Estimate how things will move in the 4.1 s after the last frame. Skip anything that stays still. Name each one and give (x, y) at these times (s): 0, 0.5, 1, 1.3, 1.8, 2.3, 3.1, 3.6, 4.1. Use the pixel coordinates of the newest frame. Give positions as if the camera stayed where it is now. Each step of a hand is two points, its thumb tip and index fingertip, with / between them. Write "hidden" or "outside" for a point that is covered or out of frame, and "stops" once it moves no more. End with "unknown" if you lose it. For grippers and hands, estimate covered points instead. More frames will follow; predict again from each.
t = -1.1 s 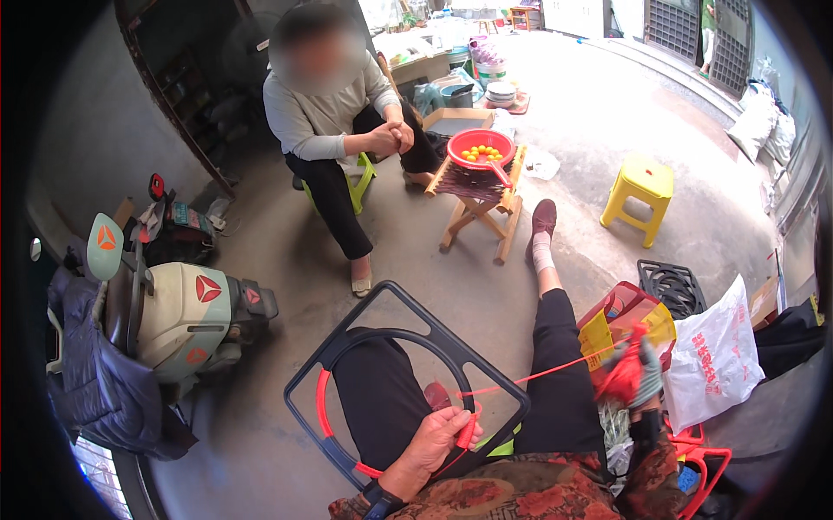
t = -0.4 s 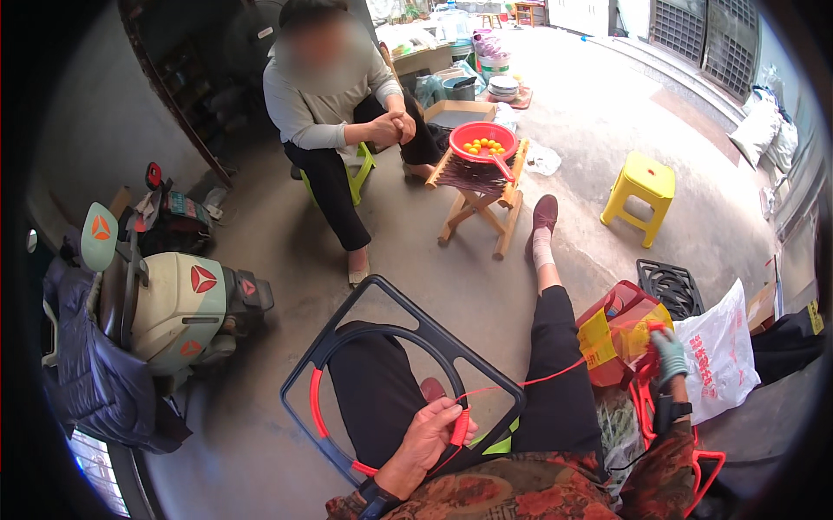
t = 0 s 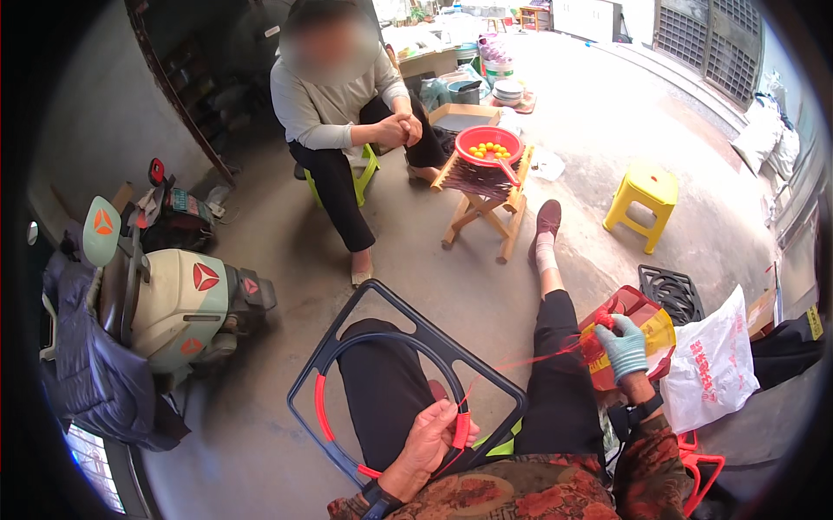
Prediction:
bundle of red cord: (601, 333) (439, 393) (489, 415) (500, 403) (663, 374) (591, 359) (506, 421) (557, 383) (662, 377)
left hand: (451, 407)/(460, 415) (476, 419)/(486, 419) (474, 421)/(478, 411) (469, 412)/(477, 414) (454, 406)/(466, 406) (466, 411)/(476, 417) (478, 420)/(490, 418) (462, 409)/(473, 415) (450, 405)/(460, 411)
right hand: (596, 328)/(602, 322) (474, 376)/(466, 372) (476, 403)/(450, 390) (501, 393)/(496, 377) (685, 340)/(676, 340) (595, 342)/(599, 331) (512, 403)/(465, 394) (579, 359)/(565, 356) (685, 332)/(676, 344)

